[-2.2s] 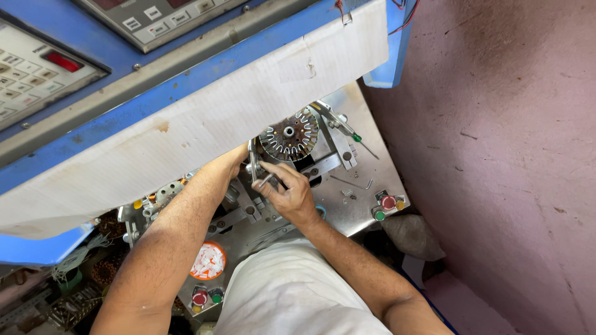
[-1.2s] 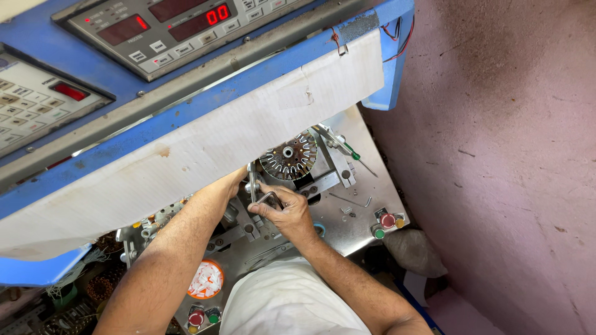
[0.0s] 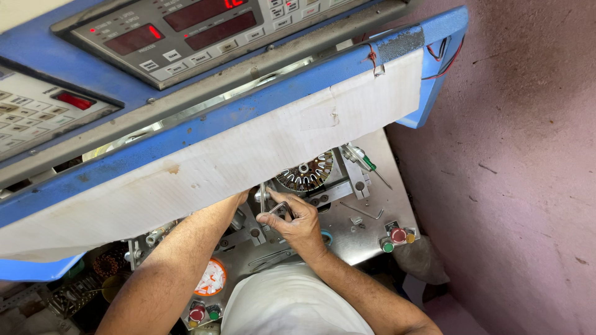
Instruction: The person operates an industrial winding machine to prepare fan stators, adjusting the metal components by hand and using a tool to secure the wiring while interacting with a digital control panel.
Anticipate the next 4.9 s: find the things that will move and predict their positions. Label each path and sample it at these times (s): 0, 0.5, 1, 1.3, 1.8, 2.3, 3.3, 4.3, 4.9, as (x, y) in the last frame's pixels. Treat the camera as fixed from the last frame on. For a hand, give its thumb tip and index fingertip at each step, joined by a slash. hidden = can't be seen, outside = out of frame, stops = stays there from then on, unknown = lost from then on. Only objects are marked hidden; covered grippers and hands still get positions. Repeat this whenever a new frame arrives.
large L-shaped hex key: (282, 206) (279, 205) (279, 203) (286, 207) (276, 204) (268, 206) (277, 197) (287, 199) (288, 204)
right hand: (259, 219)/(268, 191) (256, 219)/(265, 190) (258, 217)/(266, 188) (272, 206)/(275, 188) (273, 201)/(274, 194) (269, 204)/(270, 194) (275, 197)/(272, 182) (287, 203)/(281, 188) (288, 207)/(282, 195)

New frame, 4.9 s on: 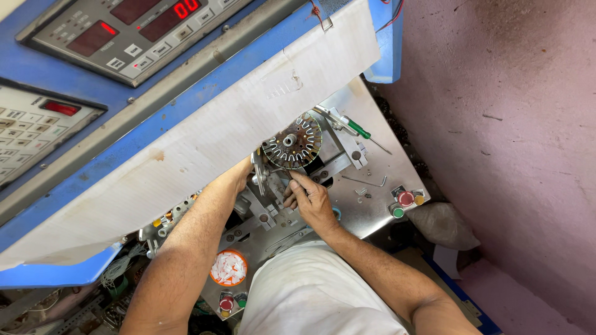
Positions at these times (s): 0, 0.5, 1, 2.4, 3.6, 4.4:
large L-shaped hex key: (292, 181) (289, 177) (291, 196) (286, 197) (298, 167) (290, 169)
right hand: (292, 183)/(285, 173) (290, 177)/(283, 167) (286, 183)/(276, 174) (282, 175)/(270, 174) (291, 166)/(292, 165) (284, 165)/(287, 168)

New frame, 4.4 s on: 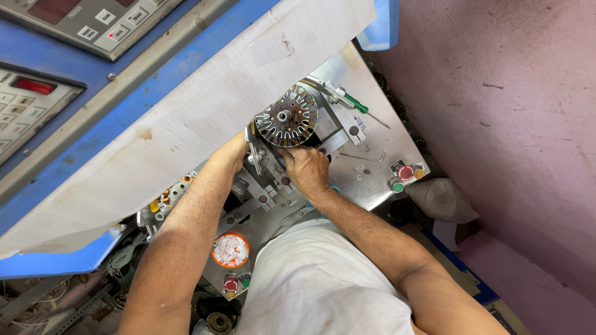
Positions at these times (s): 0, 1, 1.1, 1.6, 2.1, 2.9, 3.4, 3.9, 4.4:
large L-shaped hex key: (288, 154) (291, 167) (290, 167) (282, 177) (276, 160) (298, 161) (292, 162) (282, 157) (283, 160)
right hand: (281, 150)/(285, 153) (278, 144)/(278, 151) (280, 144)/(278, 155) (277, 150)/(268, 162) (282, 154)/(277, 157) (304, 168)/(297, 157) (297, 172)/(291, 157) (279, 159)/(277, 168) (285, 164)/(275, 161)

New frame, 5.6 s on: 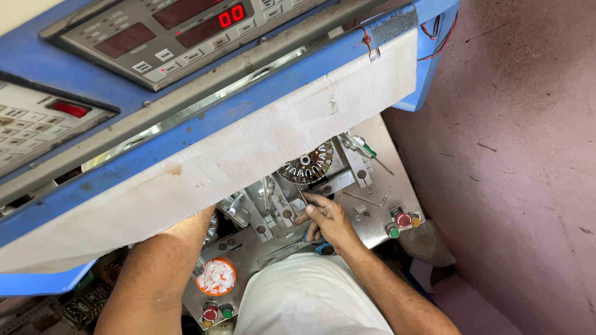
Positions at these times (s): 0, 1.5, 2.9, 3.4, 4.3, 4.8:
left hand: (251, 99)/(239, 96) (250, 105)/(240, 103) (250, 106)/(242, 105) (252, 117)/(243, 116) (315, 236)/(306, 224) (306, 222)/(299, 212)
right hand: (309, 208)/(302, 197) (310, 207)/(304, 193) (307, 205)/(302, 210) (297, 205)/(294, 208) (297, 198)/(300, 197) (301, 200)/(306, 198)

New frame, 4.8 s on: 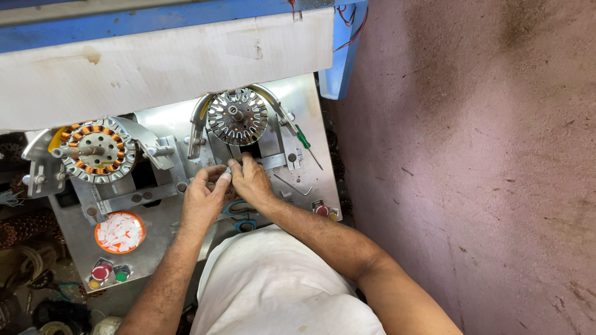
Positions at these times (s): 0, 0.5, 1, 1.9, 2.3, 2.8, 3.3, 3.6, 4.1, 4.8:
large L-shaped hex key: (231, 158) (261, 173) (315, 152) (312, 123) (310, 119) (310, 113) (309, 118) (310, 124) (310, 128) (313, 136)
green-handled screwdriver: (306, 145) (306, 145) (306, 145) (306, 145) (306, 145) (306, 145) (306, 145) (306, 145) (306, 145) (315, 105)
left hand: (227, 177)/(225, 169) (259, 168)/(261, 165) (280, 140)/(279, 144) (280, 103)/(287, 103) (279, 106)/(287, 105) (281, 109)/(288, 108) (279, 112)/(282, 110) (279, 110)/(285, 106) (282, 107)/(290, 104) (282, 111)/(288, 110)
right hand: (232, 161)/(239, 163) (269, 186)/(271, 187) (318, 164)/(315, 159) (317, 133)/(313, 129) (317, 129)/(312, 128) (319, 121)/(318, 125) (312, 132)/(315, 124) (312, 140)/(313, 130) (313, 136)/(313, 130) (306, 104)/(313, 100)

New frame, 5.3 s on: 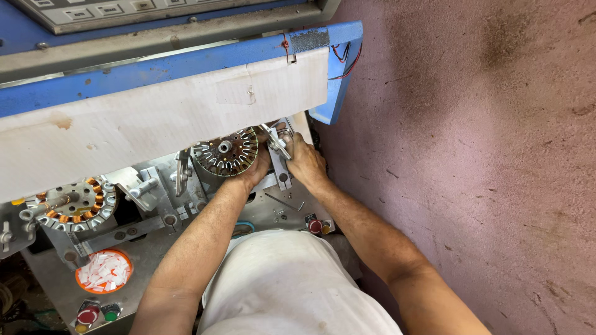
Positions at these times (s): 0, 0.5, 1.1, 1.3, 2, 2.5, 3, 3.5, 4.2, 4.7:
large L-shaped hex key: (291, 133) (298, 130) (302, 129) (308, 132) (289, 150) (290, 146) (295, 146) (298, 138) (293, 130) (294, 134)
left hand: (265, 135)/(266, 127) (265, 137)/(272, 126) (262, 136)/(266, 126) (262, 137)/(267, 127) (249, 135)/(266, 128) (247, 130)/(263, 127) (251, 125)/(272, 123) (251, 121)/(271, 122) (251, 122)/(265, 121) (246, 124)/(264, 120)
right hand: (287, 142)/(293, 147) (292, 135)/(310, 119) (301, 132)/(314, 130) (299, 134)/(314, 123) (292, 161)/(292, 149) (293, 157)/(295, 148) (295, 156)/(297, 149) (297, 148)/(297, 148) (294, 139)/(299, 146) (293, 145)/(295, 137)

